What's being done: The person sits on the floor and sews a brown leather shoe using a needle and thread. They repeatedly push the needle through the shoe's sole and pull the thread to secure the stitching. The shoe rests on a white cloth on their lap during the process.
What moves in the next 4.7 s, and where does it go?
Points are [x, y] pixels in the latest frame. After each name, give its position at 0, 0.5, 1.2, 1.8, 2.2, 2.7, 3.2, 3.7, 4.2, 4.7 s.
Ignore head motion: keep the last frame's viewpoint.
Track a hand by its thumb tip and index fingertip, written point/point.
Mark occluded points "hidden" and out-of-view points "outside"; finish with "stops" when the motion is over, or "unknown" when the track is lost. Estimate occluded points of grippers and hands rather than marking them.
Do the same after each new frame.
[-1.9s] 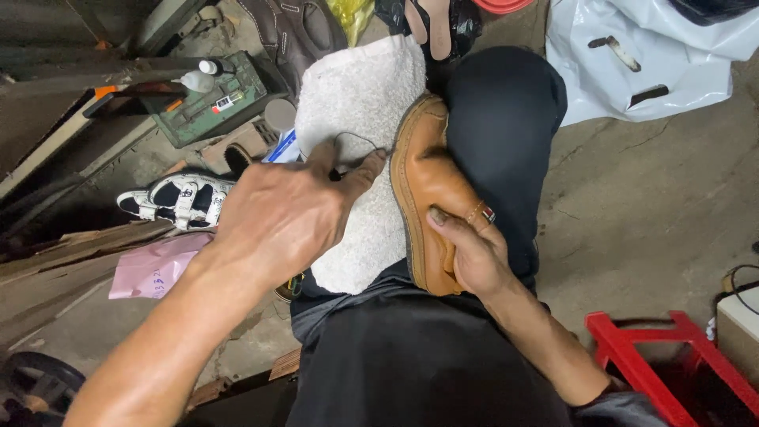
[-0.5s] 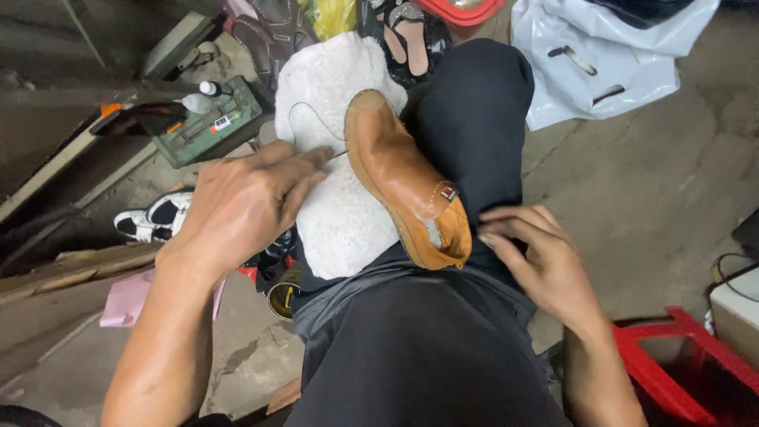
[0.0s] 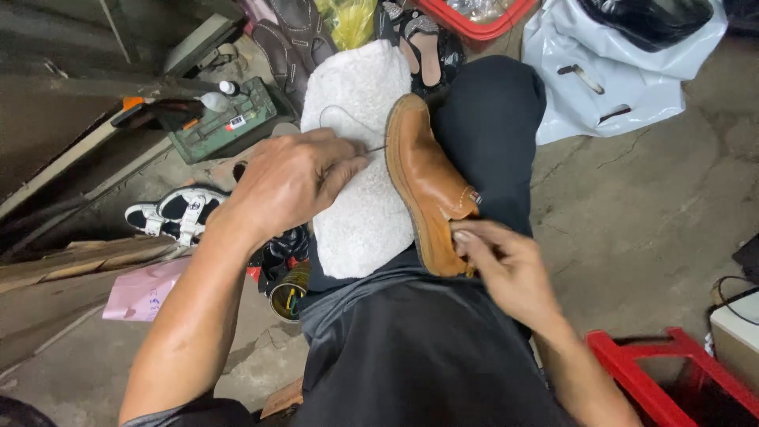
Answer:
brown leather shoe: [429, 187] [430, 192] [427, 187] [434, 187] [437, 182] [442, 186] [439, 209] [443, 199] [443, 186] [450, 181]
sewing awl needle: [365, 152] [371, 137] [390, 125] [398, 145] [200, 115] [327, 157] [356, 161] [210, 272] [211, 214] [185, 217]
dark sewing thread: [338, 109] [359, 103] [399, 118] [379, 107] [365, 100] [365, 109] [343, 108] [338, 86] [342, 92] [353, 83]
left hand: [364, 162]/[366, 158] [365, 136]/[379, 140] [385, 117]/[397, 124] [401, 146]/[387, 145] [356, 133]/[290, 128] [375, 173]/[328, 167] [378, 154]/[385, 141] [272, 228]/[254, 271] [227, 168]/[227, 174] [230, 216]/[220, 223]
right hand: [463, 236]/[450, 229] [433, 208]/[433, 206] [420, 200]/[414, 190] [445, 208]/[438, 219] [453, 210]/[437, 192] [521, 269]/[502, 250] [391, 162]/[392, 95] [401, 152]/[405, 95] [496, 259]/[483, 232] [476, 227]/[492, 220]

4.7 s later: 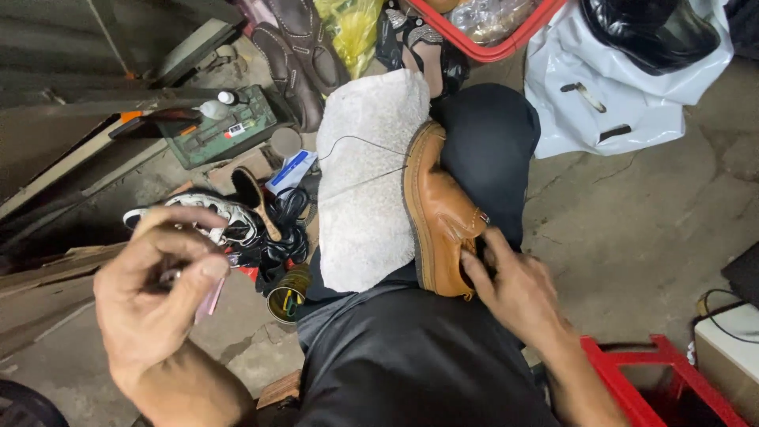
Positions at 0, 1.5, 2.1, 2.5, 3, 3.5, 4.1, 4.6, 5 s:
brown leather shoe: [441, 213] [437, 213] [437, 213] [428, 229] [440, 225] stops
sewing awl needle: [178, 273] hidden [342, 217] [367, 251] [331, 184] [379, 228] [366, 212] [385, 192] [363, 222]
dark sewing thread: [346, 139] [346, 139] [355, 141] [346, 140] [382, 151] [352, 148] [351, 150] [334, 148] [343, 150]
left hand: [223, 270]/[212, 274] [282, 279]/[258, 304] [372, 196]/[352, 217] [382, 212]/[373, 239] [353, 175]/[354, 161] [396, 222]/[398, 219] [373, 195]/[351, 216] [357, 166]/[365, 133] [371, 198]/[360, 201]
right hand: [465, 260]/[481, 251] [562, 264]/[567, 279] [557, 232]/[563, 214] [390, 208]/[400, 131] [401, 208]/[420, 130] [404, 214]/[424, 132] [402, 214]/[421, 136] [406, 214]/[430, 136] [405, 214]/[429, 137]

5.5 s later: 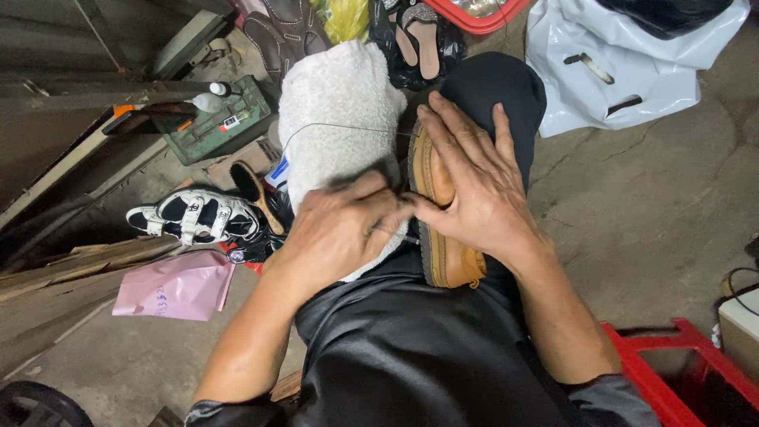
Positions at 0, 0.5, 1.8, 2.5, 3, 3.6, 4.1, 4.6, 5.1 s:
brown leather shoe: [439, 197] [441, 196] [430, 189] [431, 176] [433, 171] [434, 177] [431, 176] [431, 176] [434, 182]
sewing awl needle: [382, 229] [397, 204] [299, 203] [337, 174] [335, 176] [336, 180] [334, 177] [319, 201] [363, 194]
dark sewing thread: [323, 125] [323, 125] [360, 150] [374, 150] [373, 151] [376, 157] [379, 143] [372, 125] [364, 105]
left hand: [410, 217]/[400, 211] [365, 184]/[384, 124] [317, 172]/[321, 161] [363, 144]/[370, 143] [361, 148]/[370, 146] [363, 154]/[372, 152] [364, 151]/[372, 150] [363, 190]/[349, 206] [388, 157]/[391, 150]
right hand: [409, 196]/[425, 110] [403, 193]/[426, 109] [439, 240]/[448, 245] [474, 231]/[461, 203] [497, 232]/[493, 244] [481, 247]/[492, 229] [548, 253]/[547, 278] [620, 274]/[576, 289] [481, 235]/[467, 223]

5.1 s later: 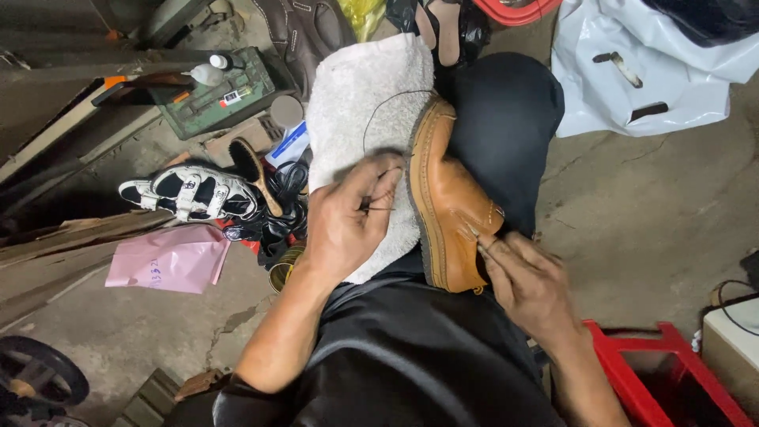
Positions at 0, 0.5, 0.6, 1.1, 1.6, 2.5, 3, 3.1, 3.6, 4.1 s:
brown leather shoe: [448, 198] [447, 197] [445, 197] [446, 209] [447, 198] [499, 185] [475, 189] [476, 191] [488, 192] [464, 206]
sewing awl needle: [372, 209] [374, 207] [373, 206] [308, 202] [249, 198] [303, 209] [330, 257] [332, 256] [296, 222] [204, 138]
dark sewing thread: [379, 109] [384, 106] [384, 106] [366, 133] [343, 146] stops
left hand: [402, 171]/[406, 164] [395, 168]/[407, 157] [393, 167]/[404, 155] [337, 182]/[323, 150] [252, 196]/[253, 188] [308, 214]/[307, 209] [337, 255]/[340, 257] [338, 255]/[339, 262] [326, 259]/[331, 260] [232, 166]/[228, 150]
right hand: [489, 251]/[476, 237] [486, 261]/[468, 253] [487, 265]/[470, 257] [490, 275]/[480, 246] [456, 258]/[458, 206] [547, 294]/[556, 256] [493, 214]/[505, 186] [492, 216]/[505, 188] [495, 224]/[489, 228] [590, 129]/[563, 143]

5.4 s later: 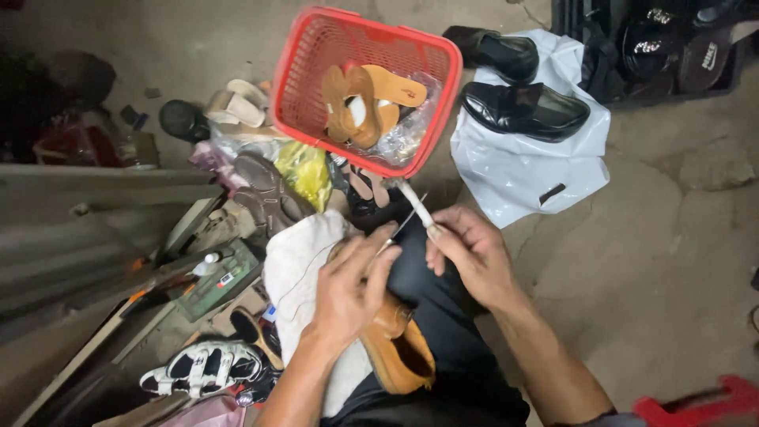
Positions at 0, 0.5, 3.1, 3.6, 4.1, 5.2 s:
brown leather shoe: [395, 339] [395, 339] [395, 339] [395, 339] [395, 339] [374, 338]
sewing awl needle: [397, 231] [321, 322] hidden hidden [219, 411] [211, 372]
white wax stick: [416, 206] [409, 269] hidden hidden hidden [506, 162]
left hand: [387, 252]/[390, 235] [328, 339]/[331, 325] unknown
right hand: [439, 230]/[432, 220] [434, 299]/[425, 288] unknown

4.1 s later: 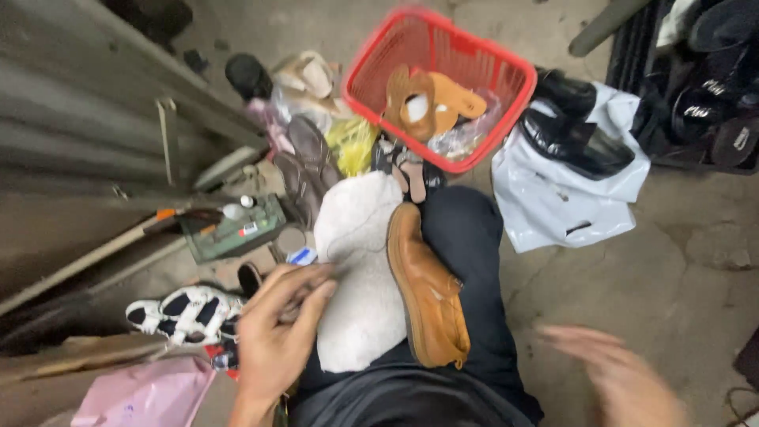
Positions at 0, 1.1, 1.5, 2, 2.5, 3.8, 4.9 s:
sewing awl needle: [302, 297] [264, 283] [374, 264] [357, 266] [376, 251] [386, 257] [362, 255]
left hand: [332, 289]/[334, 274] [278, 292]/[270, 277] [354, 295]/[370, 270] [330, 296]/[342, 276] [349, 279]/[368, 257] [337, 283]/[372, 282] [347, 268]/[356, 264]
right hand: [557, 349]/[521, 351] [425, 313]/[432, 327] [423, 303]/[410, 286] [422, 308]/[414, 282] [420, 306]/[410, 297] [406, 295]/[396, 281] [568, 420]/[552, 426]

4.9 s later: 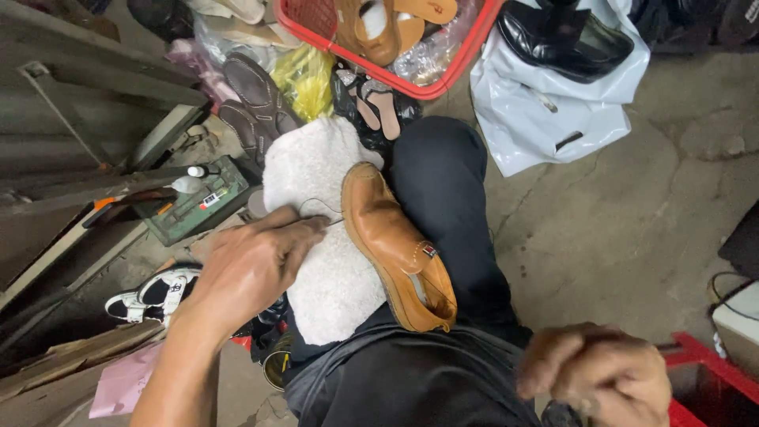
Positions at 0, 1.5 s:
sewing awl needle: [328, 223] [338, 209]
dark sewing thread: [313, 202] [344, 205]
left hand: [312, 241]/[324, 232] [321, 216]/[340, 216]
right hand: [568, 383]/[551, 387] [396, 250]/[390, 240]

